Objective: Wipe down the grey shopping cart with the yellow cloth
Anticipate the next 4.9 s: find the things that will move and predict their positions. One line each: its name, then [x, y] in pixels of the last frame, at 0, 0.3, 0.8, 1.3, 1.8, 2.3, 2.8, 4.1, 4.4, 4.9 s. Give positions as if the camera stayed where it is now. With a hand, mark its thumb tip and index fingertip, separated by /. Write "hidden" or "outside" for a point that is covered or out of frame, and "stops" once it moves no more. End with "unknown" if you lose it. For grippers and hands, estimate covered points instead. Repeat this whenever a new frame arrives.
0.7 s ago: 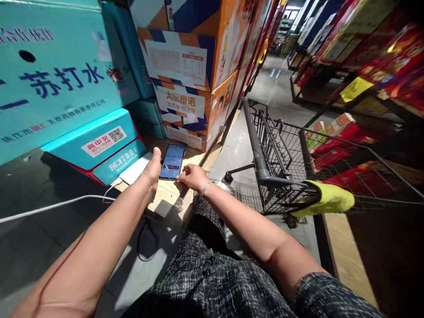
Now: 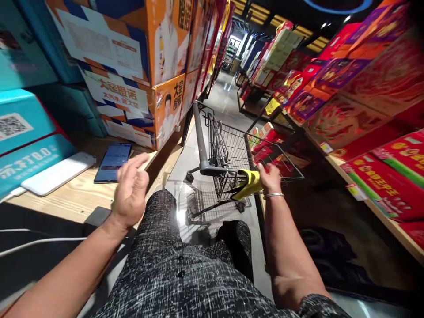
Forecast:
yellow cloth: [249, 183] [249, 184] [230, 210] [196, 204] [171, 234] [169, 231] [171, 224] [175, 207] [213, 198] [216, 178]
left hand: [143, 172]/[149, 158] [202, 196]/[206, 194] [236, 210]/[236, 205] [185, 219]/[191, 202] [165, 254]/[165, 252] [158, 240]/[161, 238] [161, 232]/[162, 229] unknown
right hand: [258, 163]/[262, 165] [252, 171]/[257, 177] [242, 205]/[245, 206] [195, 216]/[198, 204] [176, 249]/[182, 252] [177, 257]/[171, 248] [177, 232]/[175, 228] [180, 212]/[175, 201] [217, 207]/[216, 189] [228, 178]/[220, 171]

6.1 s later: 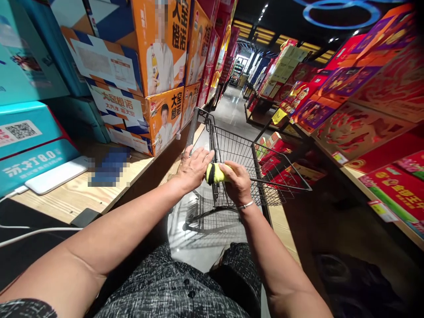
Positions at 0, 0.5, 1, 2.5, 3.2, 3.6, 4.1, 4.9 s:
yellow cloth: [216, 173] [243, 171] [223, 174] [201, 210] [206, 192] [223, 188] [188, 179] [193, 191]
grey wire shopping cart: [235, 163] [235, 163] [235, 169] [231, 179] [233, 181] [234, 178] [232, 175] [229, 174]
left hand: [202, 169]/[212, 155] [208, 171]/[206, 159] [200, 158]/[195, 159] [179, 161]/[178, 158] [204, 195]/[208, 188] [207, 193]/[206, 194] [187, 159]/[184, 159] [186, 160]/[184, 159]
right hand: [229, 174]/[220, 166] [248, 177]/[243, 167] [230, 178]/[224, 169] [205, 211]/[199, 207] [222, 196]/[223, 184] [209, 190]/[212, 178] [190, 186]/[187, 167] [202, 195]/[196, 188]

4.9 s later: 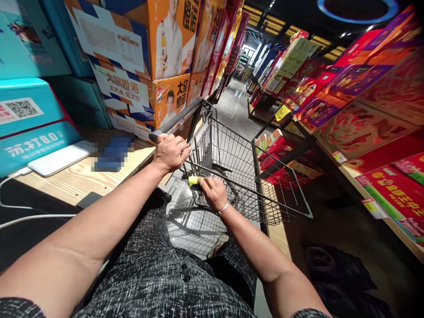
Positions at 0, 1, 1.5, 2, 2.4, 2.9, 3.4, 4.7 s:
yellow cloth: [195, 182] [220, 181] [249, 192] [227, 181] [212, 207] [236, 194] [238, 177] [267, 186]
grey wire shopping cart: [233, 166] [228, 166] [225, 164] [228, 159] [226, 159] [229, 155] [233, 160] [237, 162]
left hand: [191, 150]/[189, 149] [201, 180]/[206, 168] [204, 175]/[204, 169] [208, 167]/[207, 165] [209, 168]/[207, 165] [219, 178]/[228, 167] [225, 178]/[224, 175] [235, 175]/[233, 173]
right hand: [204, 186]/[198, 179] [230, 187]/[226, 173] [255, 195]/[251, 185] [220, 186]/[215, 179] [213, 204]/[210, 205] [235, 199]/[231, 193] [250, 191]/[245, 174] [272, 199]/[269, 184]

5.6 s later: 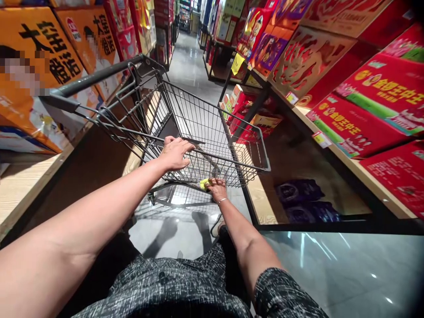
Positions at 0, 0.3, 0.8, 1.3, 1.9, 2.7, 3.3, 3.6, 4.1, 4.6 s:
yellow cloth: [206, 185] [227, 167] [233, 170] [214, 149] [245, 162] [227, 189] [220, 186] [241, 170] [180, 199] [183, 199]
grey wire shopping cart: [189, 134] [191, 133] [192, 131] [190, 131] [195, 126] [200, 129] [193, 133] [190, 135] [184, 138] [183, 136]
left hand: [187, 159]/[194, 151] [193, 157]/[197, 152] [199, 161]/[205, 153] [203, 159]/[206, 153] [198, 147]/[199, 142] [194, 136]/[192, 137] [205, 186]/[206, 180] [195, 185]/[190, 183] [182, 180]/[181, 180] [166, 175]/[172, 177]
right hand: [209, 187]/[205, 184] [228, 174]/[222, 167] [240, 180]/[235, 169] [225, 160]/[220, 146] [249, 175]/[249, 159] [232, 194]/[225, 189] [236, 196]/[226, 179] [248, 184]/[244, 166] [181, 209]/[169, 206] [184, 207]/[174, 203]

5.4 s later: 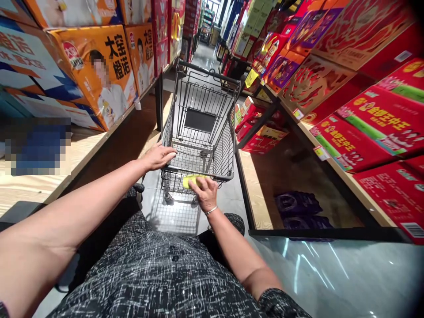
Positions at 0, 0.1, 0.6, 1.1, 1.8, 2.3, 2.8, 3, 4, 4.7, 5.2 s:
yellow cloth: [192, 182] [186, 196] [213, 175] [187, 194] [186, 194] [209, 150] [211, 154] [213, 153] [185, 177] [185, 160] [233, 148]
grey wire shopping cart: [199, 133] [198, 133] [195, 135] [191, 137] [189, 134] [191, 132] [193, 135] [198, 135] [214, 140] [213, 138] [208, 138]
left hand: [175, 155]/[176, 157] [175, 158]/[176, 163] [168, 159]/[165, 162] [173, 163]/[174, 166] [175, 162]/[182, 167] [193, 175]/[195, 168] [192, 170]/[193, 171] [191, 167]/[189, 168] [178, 155]/[174, 157] [169, 149]/[172, 144] [175, 153]/[170, 164]
right hand: [195, 189]/[190, 184] [189, 193]/[184, 190] [223, 181]/[215, 170] [184, 200]/[179, 197] [188, 195]/[183, 193] [214, 151]/[208, 147] [215, 149]/[214, 152] [219, 154]/[214, 151] [189, 180]/[182, 177] [189, 168]/[181, 161] [238, 158]/[235, 145]

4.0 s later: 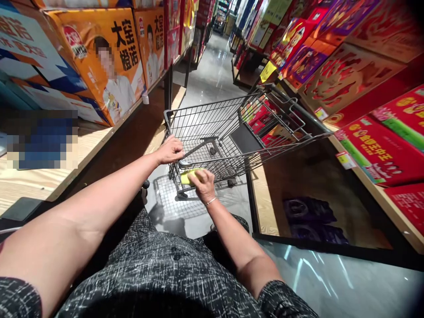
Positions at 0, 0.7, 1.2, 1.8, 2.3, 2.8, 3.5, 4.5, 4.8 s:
yellow cloth: [190, 177] [191, 160] [244, 149] [175, 179] [211, 160] [192, 168] [236, 160] [212, 167] [195, 182]
grey wire shopping cart: [224, 140] [224, 138] [218, 138] [214, 141] [212, 137] [215, 141] [211, 141] stops
left hand: [184, 155]/[180, 156] [175, 148]/[178, 142] [181, 153]/[175, 163] [169, 148]/[165, 160] [175, 150]/[175, 146] [174, 161]/[179, 152] [179, 154]/[181, 145] [172, 142]/[170, 149] [170, 140]/[167, 148]
right hand: [195, 181]/[188, 177] [196, 168]/[187, 161] [249, 161]/[247, 146] [179, 180]/[174, 178] [211, 164]/[206, 158] [196, 171]/[188, 167] [241, 169]/[240, 154] [214, 173]/[210, 167] [190, 185]/[187, 185]

